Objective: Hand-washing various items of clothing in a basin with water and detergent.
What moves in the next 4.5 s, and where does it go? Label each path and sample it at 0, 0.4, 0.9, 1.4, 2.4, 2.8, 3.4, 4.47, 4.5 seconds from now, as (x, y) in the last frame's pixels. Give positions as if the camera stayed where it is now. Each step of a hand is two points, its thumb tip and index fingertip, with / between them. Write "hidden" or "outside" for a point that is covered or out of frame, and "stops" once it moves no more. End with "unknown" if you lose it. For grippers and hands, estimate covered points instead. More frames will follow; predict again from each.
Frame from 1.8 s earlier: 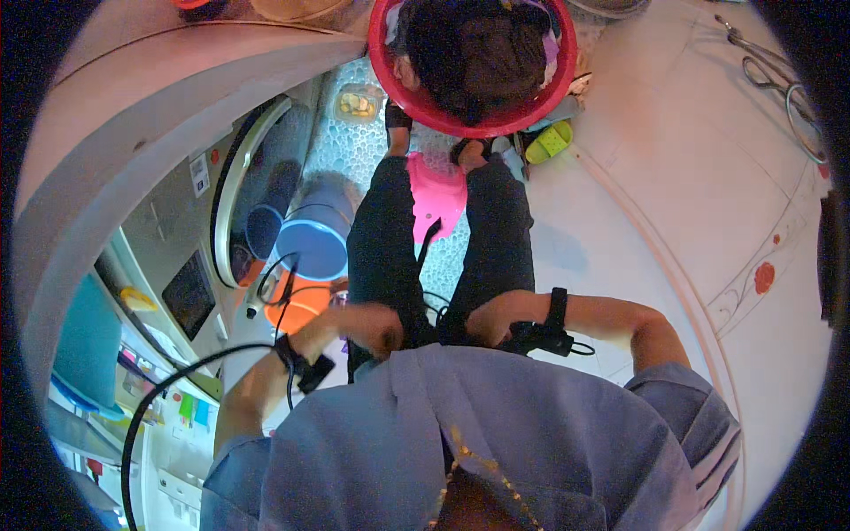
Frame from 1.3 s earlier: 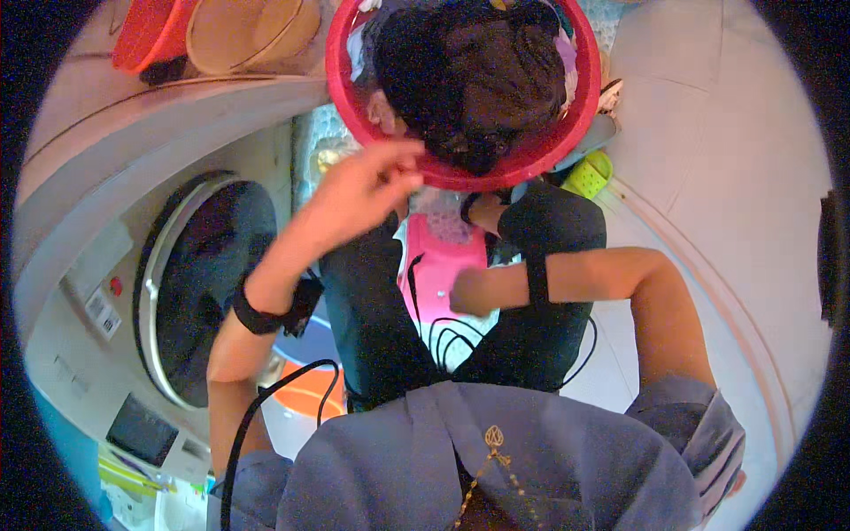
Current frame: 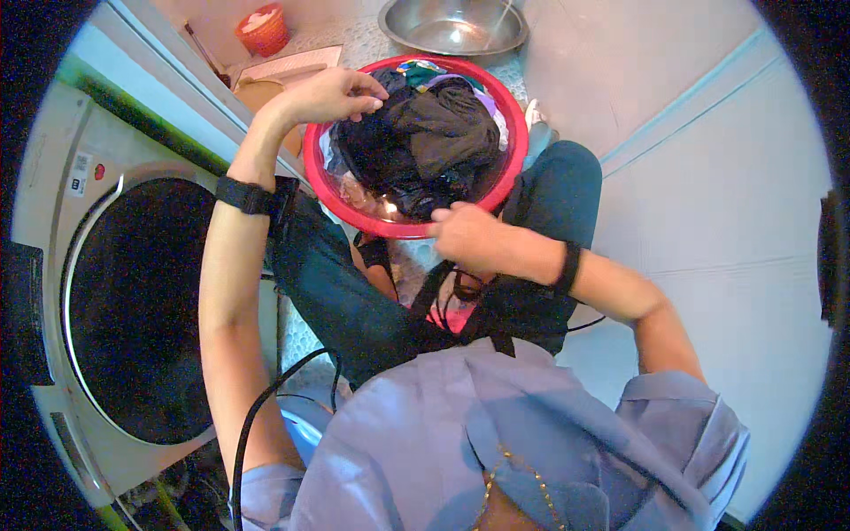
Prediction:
dark brown garment: (449, 126) (449, 126) (449, 126) (411, 128) (429, 177) (405, 179) (400, 172) stops
purple garment: (487, 102) (487, 102) (487, 102) (487, 102) (487, 102) (487, 102) (487, 102) (555, 106) (524, 106)
left hand: (376, 106)/(380, 100) (447, 110)/(451, 104) (375, 23)/(385, 22) (497, 65)/(517, 82) (398, 140)/(397, 141) (397, 149)/(386, 151) (388, 154)/(384, 161) (491, 135)/(496, 139) (483, 144)/(487, 147)
right hand: (454, 255)/(452, 249) (557, 369)/(560, 360) (596, 276)/(588, 256) (469, 121)/(474, 110) (433, 185)/(443, 167) (401, 221)/(401, 195) (402, 203)/(397, 203) (532, 123)/(537, 106) (523, 128)/(528, 107)

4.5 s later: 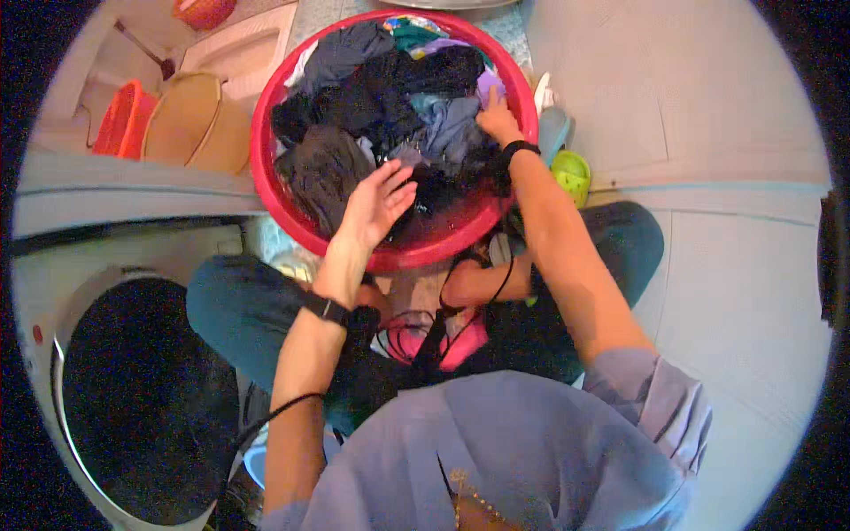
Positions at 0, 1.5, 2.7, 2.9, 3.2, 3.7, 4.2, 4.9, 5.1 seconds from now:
purple garment: (489, 86) (349, 186) (260, 128) (303, 144) (321, 137) (328, 138) stops
small white cloth: hidden hidden (261, 78) (357, 123) (460, 109) (426, 145) (410, 143) (368, 165) (420, 132)
left hand: (387, 166)/(399, 163) (358, 134)/(378, 133) (209, 112)/(230, 93) (248, 141)/(265, 126) (246, 147)/(259, 134) (292, 166)/(303, 165) (353, 162)/(368, 161) (346, 139)/(371, 140) (340, 158)/(351, 153)
right hand: (483, 114)/(497, 87) (335, 151)/(349, 149) (309, 14)/(308, 4) (403, 79)/(390, 71) (498, 75)/(482, 59) (426, 159)/(437, 147) (399, 130)/(411, 139) (373, 147)/(392, 149) (441, 114)/(459, 115)

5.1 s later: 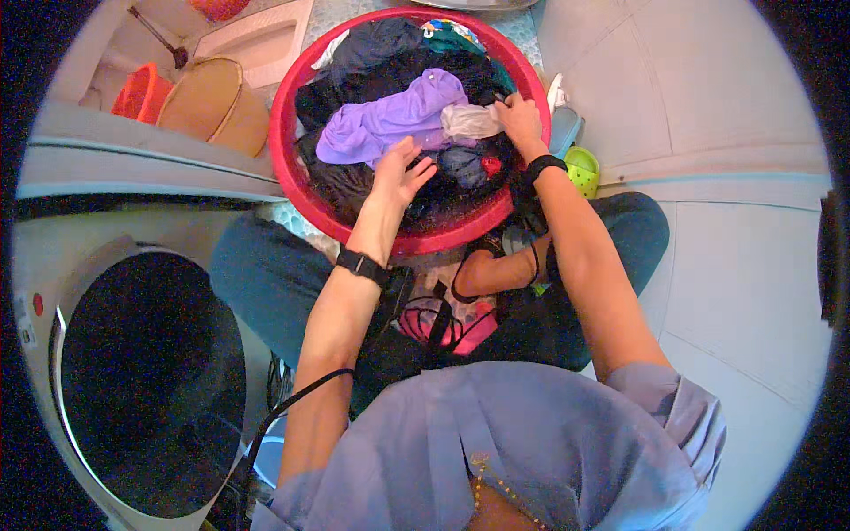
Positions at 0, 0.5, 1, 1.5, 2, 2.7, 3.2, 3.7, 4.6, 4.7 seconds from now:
small white cloth: (470, 121) (484, 133) (421, 141) (421, 162) (441, 195) (421, 171) (432, 134) (445, 145) outside outside
left hand: (408, 142)/(413, 139) (420, 153)/(428, 149) (414, 125)/(443, 127) (426, 136)/(438, 131) (412, 153)/(406, 146) (434, 143)/(450, 144) (429, 130)/(449, 129) (461, 156)/(464, 174) (397, 149)/(401, 152) (399, 150)/(401, 152)
right hand: (493, 103)/(507, 104) (478, 143)/(492, 136) (398, 175)/(403, 164) (422, 148)/(428, 143) (445, 205)/(445, 193) (417, 172)/(415, 171) (453, 90)/(433, 87) (457, 101)/(455, 117) (466, 20)/(462, 23) (451, 66)/(453, 52)

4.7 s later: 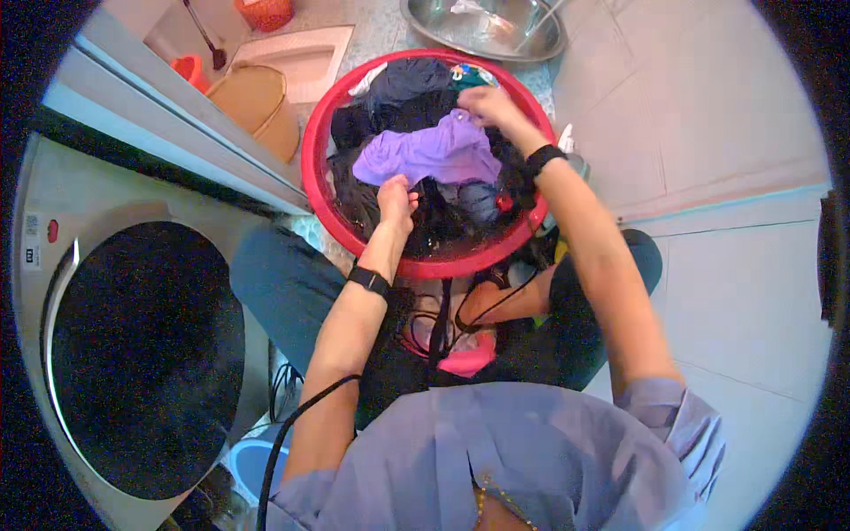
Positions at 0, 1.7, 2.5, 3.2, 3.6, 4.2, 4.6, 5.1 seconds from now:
purple garment: (428, 154) (428, 154) (387, 187) (413, 220) (417, 220) (418, 222) (391, 242) (403, 239)
left hand: (406, 177)/(409, 179) (537, 459)/(542, 447) (385, 199)/(389, 199) (360, 236)/(361, 231) (350, 236)/(350, 235) (397, 256)/(400, 236) (379, 245)/(370, 244) (388, 262)/(382, 243)
right hand: (463, 101)/(463, 89) (662, 151)/(642, 112) (390, 188)/(399, 172) (400, 256)/(407, 250) (389, 258)/(401, 252) (429, 203)/(428, 187) (400, 260)/(392, 250) (403, 249)/(391, 228)

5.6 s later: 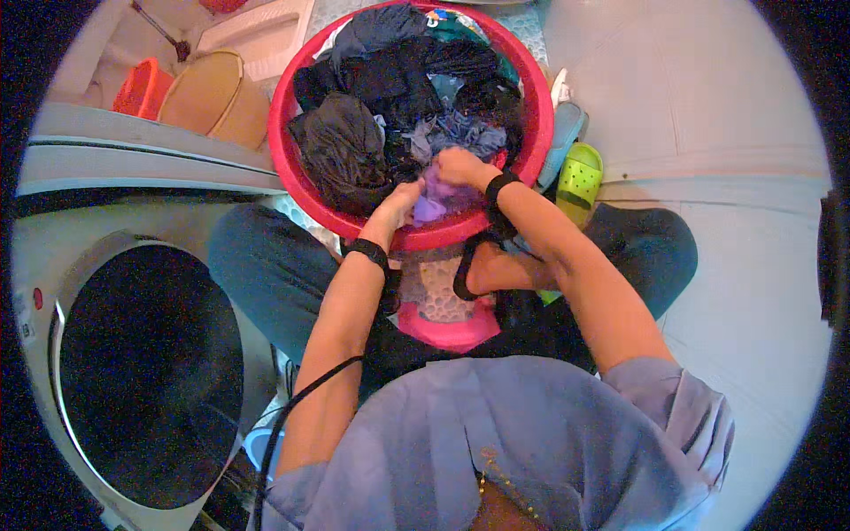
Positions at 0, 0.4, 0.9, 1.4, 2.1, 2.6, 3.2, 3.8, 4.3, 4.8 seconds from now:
purple garment: (442, 194) (394, 179) (431, 147) (395, 157) (414, 162) (427, 181) (418, 171) (428, 167) (465, 182) (432, 183)
left hand: (429, 178)/(435, 189) (397, 145)/(416, 142) (416, 129)/(431, 122) (376, 122)/(405, 128) (389, 131)/(409, 124) (402, 146)/(420, 142) (363, 102)/(396, 93) (355, 82)/(368, 95) (382, 166)/(372, 137) (379, 98)/(387, 79)
right hand: (437, 173)/(442, 170) (385, 157)/(383, 157) (455, 114)/(448, 113) (360, 165)/(375, 148) (396, 149)/(391, 138) (419, 142)/(418, 134) (406, 168)/(400, 137) (545, 43)/(535, 31) (630, 42)/(600, 25) (412, 188)/(417, 173)

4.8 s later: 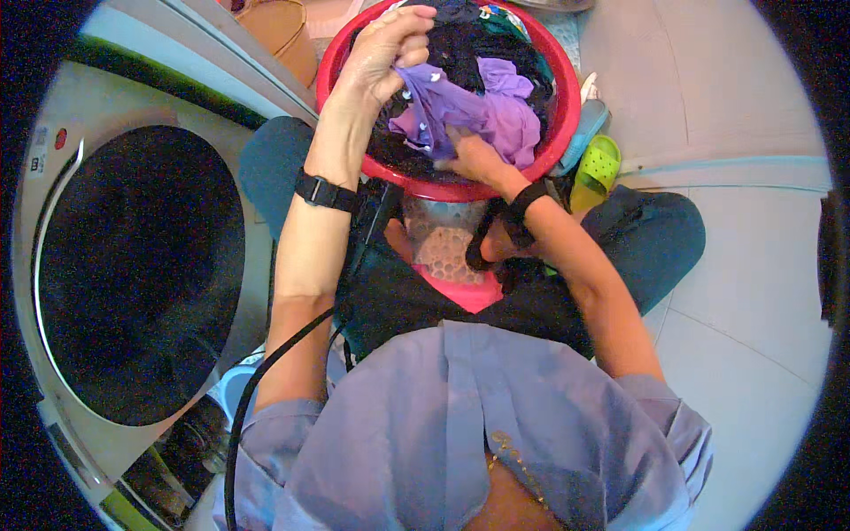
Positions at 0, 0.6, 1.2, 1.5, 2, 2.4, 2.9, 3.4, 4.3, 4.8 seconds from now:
purple garment: (471, 113) (509, 97) (465, 100) (464, 89) (477, 94) (468, 123) (484, 119) (500, 125) (492, 117) (486, 145)
left hand: (425, 28)/(429, 18) (500, 104)/(510, 69) (450, 35)/(435, 56) outside/(386, 13) (445, 35)/(460, 30) (450, 103)/(458, 101) (463, 113)/(465, 108) (496, 127)/(491, 76) (447, 173)/(439, 155) (458, 148)/(459, 133)
right hand: (444, 152)/(447, 140) (523, 41)/(509, 49) (472, 143)/(467, 129) (541, 55)/(528, 56) (458, 59)/(454, 16) (478, 168)/(463, 145) (481, 169)/(480, 160) (512, 120)/(508, 113) (521, 75)/(523, 64) (450, 189)/(445, 176)

